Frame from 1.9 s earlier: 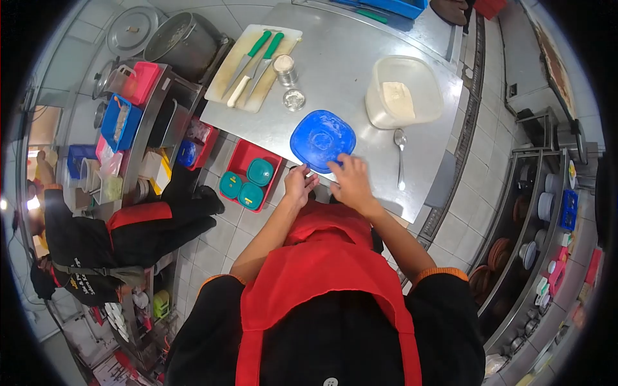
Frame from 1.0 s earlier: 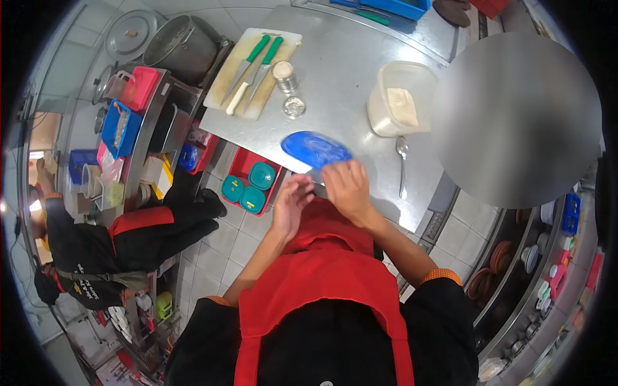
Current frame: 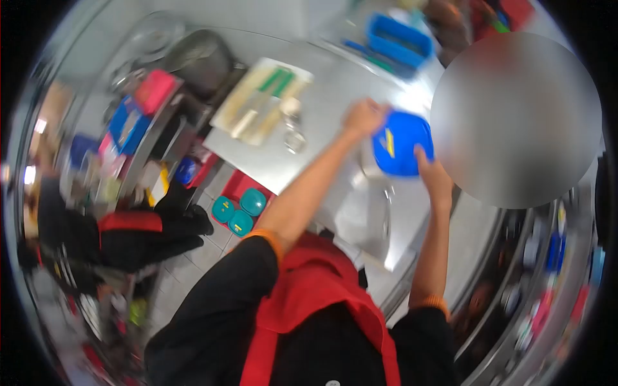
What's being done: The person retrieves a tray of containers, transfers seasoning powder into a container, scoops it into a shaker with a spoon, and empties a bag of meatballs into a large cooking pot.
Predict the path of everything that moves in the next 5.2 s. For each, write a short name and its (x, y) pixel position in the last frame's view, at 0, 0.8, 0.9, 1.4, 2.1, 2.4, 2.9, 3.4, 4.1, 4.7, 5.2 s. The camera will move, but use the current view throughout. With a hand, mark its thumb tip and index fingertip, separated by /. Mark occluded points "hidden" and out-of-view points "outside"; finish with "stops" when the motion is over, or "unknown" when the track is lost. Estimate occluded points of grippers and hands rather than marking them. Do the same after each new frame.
blue plastic lid with yellow label: (402, 144) (376, 150) (372, 150) (378, 149) (368, 149) (374, 154) (243, 224) (232, 192) (237, 181) stops
translucent container of seasoning powder: (379, 157) (338, 172) (334, 169) (343, 175) (338, 179) (340, 181) (200, 230) (228, 195) (222, 174) hidden hidden
round metal shaker cap: (295, 142) (295, 142) (295, 142) (295, 142) (295, 142) (295, 142) (295, 142) (295, 142) (295, 142) (287, 139) (310, 164)
left hand: (387, 106)/(375, 111) (368, 106)/(362, 120) (366, 109)/(359, 123) (357, 108)/(350, 120) (337, 113)/(336, 129) (344, 115)/(341, 133) (176, 215)/(197, 224) (245, 359)/(252, 355) (193, 195)/(198, 193) (288, 120)/(267, 101) (300, 116)/(281, 94)
right hand: (419, 150)/(443, 138) (350, 171)/(369, 116) (346, 171)/(365, 115) (402, 118)/(404, 138) (395, 131)/(392, 146) (404, 146)/(403, 150) (231, 216)/(234, 207) (230, 179)/(227, 172) (293, 227)/(295, 229) (281, 146)/(298, 121) (302, 169)/(317, 146)

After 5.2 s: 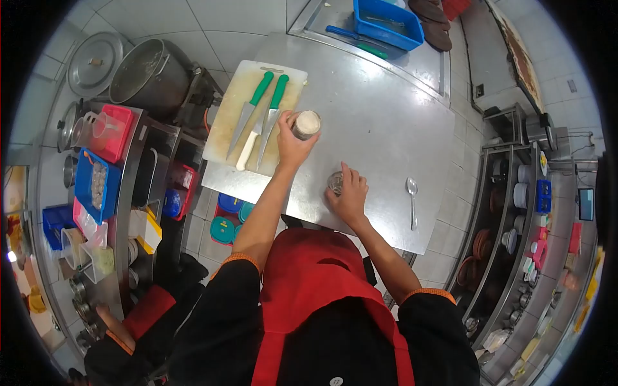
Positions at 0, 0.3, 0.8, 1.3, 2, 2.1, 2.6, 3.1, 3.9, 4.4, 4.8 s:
metal seasoning shaker: (305, 125) (310, 120) (329, 144) (339, 152) (337, 183) (325, 196) (213, 314) outside outside (106, 375) (85, 352)
round metal shaker cap: (337, 182) (341, 183) (370, 159) (348, 149) (349, 178) (338, 190) (212, 324) outside outside hidden hidden
left hand: (319, 133)/(290, 110) (323, 128)/(297, 104) (338, 155)/(318, 123) (343, 164)/(338, 140) (347, 199)/(342, 172) (339, 216)/(330, 189) (218, 319)/(201, 323) outside outside outside outside
right hand: (332, 191)/(344, 164) (335, 191)/(348, 164) (353, 163)/(367, 148) (345, 164)/(348, 135) (349, 202)/(340, 167) (341, 216)/(329, 186) (198, 336)/(195, 315) outside outside (89, 367)/(87, 369) (90, 359)/(85, 356)

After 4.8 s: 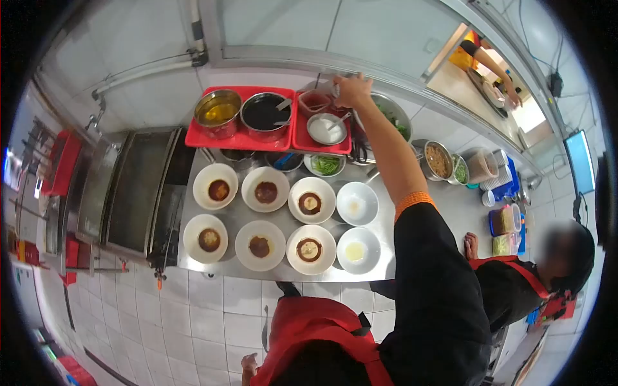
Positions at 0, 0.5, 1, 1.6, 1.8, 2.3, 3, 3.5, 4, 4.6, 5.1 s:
metal seasoning shaker: (338, 91) (332, 93) (326, 96) hidden hidden hidden hidden hidden hidden hidden hidden
metal spoon: (502, 355) (502, 355) (502, 355) (502, 355) (502, 355) (502, 355) (504, 351) (528, 262) (519, 243) (523, 246) (526, 249)
left hand: (260, 362)/(260, 356) (241, 323)/(241, 319) (311, 303)/(306, 304) (468, 375)/(466, 377) (450, 366)/(455, 364) (452, 311)/(453, 309) (445, 343)/(442, 340) (452, 320)/(448, 321) (445, 322)/(441, 321) (509, 273)/(506, 273) (507, 234)/(505, 225)
right hand: (337, 104)/(335, 84) (329, 107)/(342, 83) (375, 348)/(379, 343) (436, 365)/(432, 360) (465, 372)/(462, 362) (492, 365)/(493, 365) (504, 353)/(503, 353) (527, 269)/(527, 266) (518, 244)/(518, 241) (518, 300)/(520, 302) (518, 311)/(515, 312)

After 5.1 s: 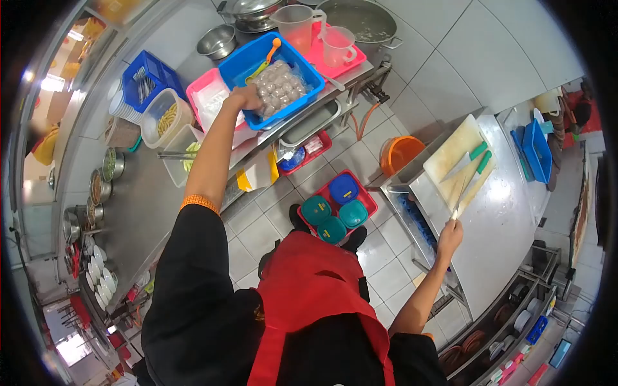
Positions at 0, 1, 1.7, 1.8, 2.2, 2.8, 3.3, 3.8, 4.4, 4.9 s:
white-handled knife: (458, 205) (272, 98) (281, 83) (278, 85) (279, 78) (283, 57) (460, 183) (460, 196) stops
clear plastic bag of meatballs: (277, 89) (266, 85) (269, 84) (269, 84) (269, 76) (263, 76) (235, 65) (241, 61) (323, 51) (418, 52)
left hand: (262, 103)/(254, 90) (252, 66)/(250, 69) (254, 70)/(252, 74) (253, 68)/(252, 73) (245, 58)/(246, 63) (237, 45)/(241, 52) (192, 35)/(201, 43) (185, 28)/(201, 35) (246, 26)/(266, 30) (425, 50)/(408, 36)
right hand: (452, 218)/(449, 220) (278, 122)/(288, 115) (276, 93)/(286, 91) (278, 96)/(289, 94) (285, 94)/(294, 83) (295, 75)/(302, 68) (442, 190)/(454, 191) (284, 87)/(313, 50) (319, 55)/(321, 33) (436, 60)/(427, 50)

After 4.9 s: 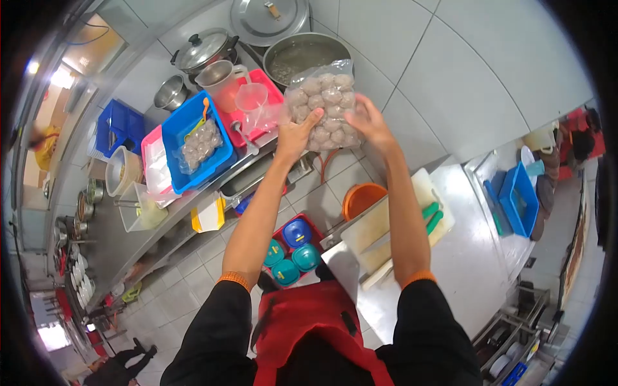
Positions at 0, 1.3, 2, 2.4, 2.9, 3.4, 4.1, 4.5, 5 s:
clear plastic bag of meatballs: (323, 109) (319, 83) (325, 63) (352, 63) (363, 67) outside (398, 379) (409, 320) (400, 309)
clear plastic bag of meatballs: (200, 145) (200, 145) (200, 145) (200, 145) (200, 145) (210, 125) (191, 125) (191, 144) (195, 158)
left hand: (321, 109)/(309, 91) (305, 84)/(310, 92) (309, 52)/(308, 57) (341, 88)/(342, 80) (191, 143)/(184, 130) (190, 142)/(186, 132) (171, 117)/(169, 109) (179, 130)/(173, 121) (182, 163)/(174, 163)
right hand: (342, 118)/(343, 101) (338, 77)/(334, 86) (342, 66)/(338, 75) (353, 81)/(338, 84) (365, 110)/(374, 103) outside (374, 385)/(375, 385) (396, 324)/(418, 334) (377, 272)/(393, 266)

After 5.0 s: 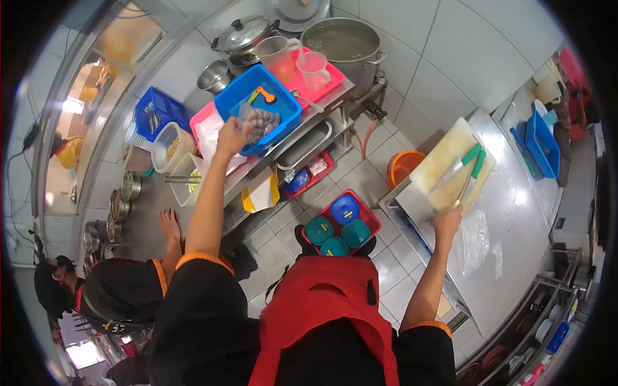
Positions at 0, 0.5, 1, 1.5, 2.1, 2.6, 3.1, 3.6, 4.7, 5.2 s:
white-handled knife: (461, 198) (287, 146) (253, 134) (257, 112) (283, 74) (470, 193) hidden hidden hidden hidden
clear plastic bag of meatballs: (258, 123) (244, 122) (250, 121) (249, 117) (250, 126) (255, 125) (249, 124) (250, 129) (363, 78) (359, 70)
left hand: (250, 124)/(238, 127) (233, 105)/(227, 110) (237, 103)/(230, 106) (236, 98)/(232, 102) (236, 118)/(234, 122) (233, 117)/(235, 111) (224, 112)/(226, 108) (215, 108)/(225, 112) (324, 79)/(354, 66) (350, 73)/(359, 66)
right hand: (445, 211)/(457, 204) (306, 166)/(303, 152) (266, 151)/(263, 138) (265, 127)/(264, 113) (296, 88)/(299, 77) (452, 203)/(464, 205) (246, 134)/(239, 117) (242, 127)/(241, 124) (374, 43)/(372, 39) (481, 141)/(476, 133)

